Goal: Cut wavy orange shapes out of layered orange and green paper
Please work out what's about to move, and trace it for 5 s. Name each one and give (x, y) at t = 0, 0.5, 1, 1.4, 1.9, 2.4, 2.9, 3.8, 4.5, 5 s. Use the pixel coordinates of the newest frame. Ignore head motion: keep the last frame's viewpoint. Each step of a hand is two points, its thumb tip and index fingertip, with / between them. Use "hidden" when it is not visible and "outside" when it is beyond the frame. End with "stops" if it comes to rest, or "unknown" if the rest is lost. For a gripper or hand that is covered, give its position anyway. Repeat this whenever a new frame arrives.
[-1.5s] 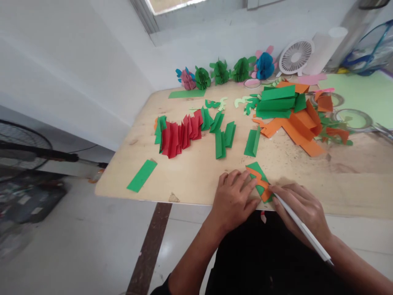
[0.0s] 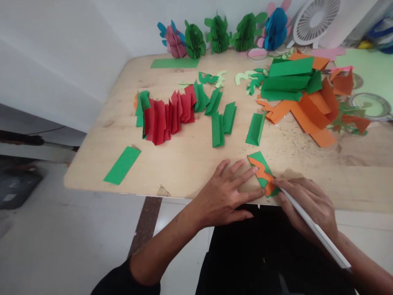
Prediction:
white pen: (316, 229) (315, 228) (323, 208) (311, 203) (308, 204) (313, 207) (319, 211) (325, 213) (322, 198) (320, 197)
left hand: (254, 217)/(264, 193) (252, 215)/(262, 191) (251, 214)/(263, 191) (251, 213)/(265, 193) (250, 212)/(264, 193) (251, 212)/(263, 194) (251, 213)/(264, 193) (251, 211)/(266, 194) stops
right hand: (283, 193)/(274, 184) (283, 194)/(274, 184) (277, 187)/(270, 182) (270, 185)/(267, 185) (268, 185)/(266, 185) (273, 186)/(270, 185) (278, 189)/(275, 187) (280, 188)/(278, 191) (275, 190)/(274, 192) (274, 190)/(272, 191)

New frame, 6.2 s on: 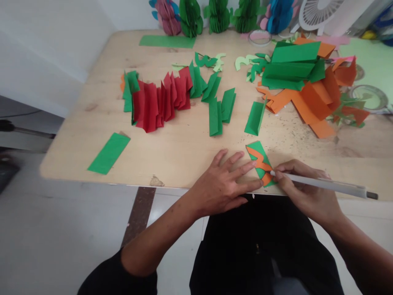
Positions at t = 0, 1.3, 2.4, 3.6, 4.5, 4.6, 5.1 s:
white pen: (323, 184) (308, 193) (297, 192) stops
right hand: (276, 172)/(277, 176) (272, 173)/(265, 163) (269, 170)/(260, 160) stops

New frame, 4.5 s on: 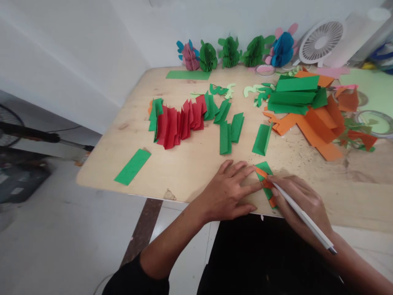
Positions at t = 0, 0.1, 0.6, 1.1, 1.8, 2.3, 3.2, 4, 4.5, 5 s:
white pen: (304, 217) (303, 216) (304, 214) (306, 188) (302, 191) (302, 191) (302, 193) (302, 193) (309, 191) (302, 191)
right hand: (275, 191)/(268, 180) (275, 192)/(267, 180) (274, 190)/(267, 179) (267, 176)/(267, 176) (266, 179)/(265, 177) (266, 179)/(264, 178) (266, 179)/(265, 178) (267, 179)/(265, 178) (270, 178)/(269, 177) (266, 179)/(265, 177)

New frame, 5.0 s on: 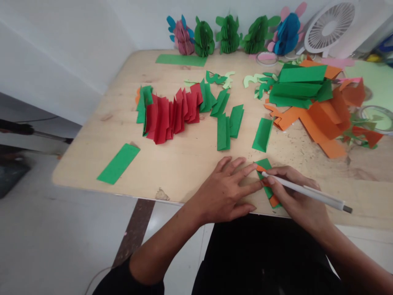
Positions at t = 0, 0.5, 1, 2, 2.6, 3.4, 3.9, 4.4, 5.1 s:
white pen: (307, 192) (309, 196) (315, 199) (318, 205) (317, 205) (319, 194) (317, 194) (318, 195) (321, 196)
right hand: (268, 178)/(267, 176) (271, 180)/(268, 178) (274, 182)/(272, 180) (278, 186)/(276, 183) (279, 186)/(276, 185) (274, 181)/(272, 182) (273, 182)/(272, 183) (274, 182)/(273, 185) (276, 179)/(276, 183)

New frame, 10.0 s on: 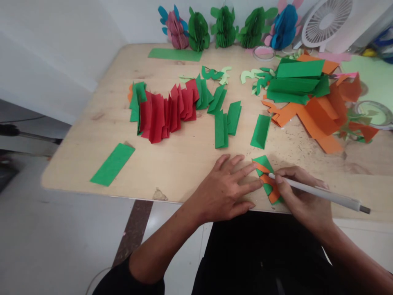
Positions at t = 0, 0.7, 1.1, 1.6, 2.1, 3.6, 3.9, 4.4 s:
white pen: (319, 193) (320, 192) (319, 193) (315, 193) (337, 195) (331, 209) (332, 208) (326, 203)
wavy orange paper template: (266, 179) (266, 179) (266, 179) (266, 179) (269, 179) (296, 180) (300, 174) (300, 173)
right hand: (276, 175)/(276, 180) (276, 176)/(276, 180) (276, 175)/(277, 180) (273, 180)/(271, 182) (292, 176)/(286, 169) (308, 187)/(300, 176) (314, 186)/(305, 176) (312, 183)/(305, 172)

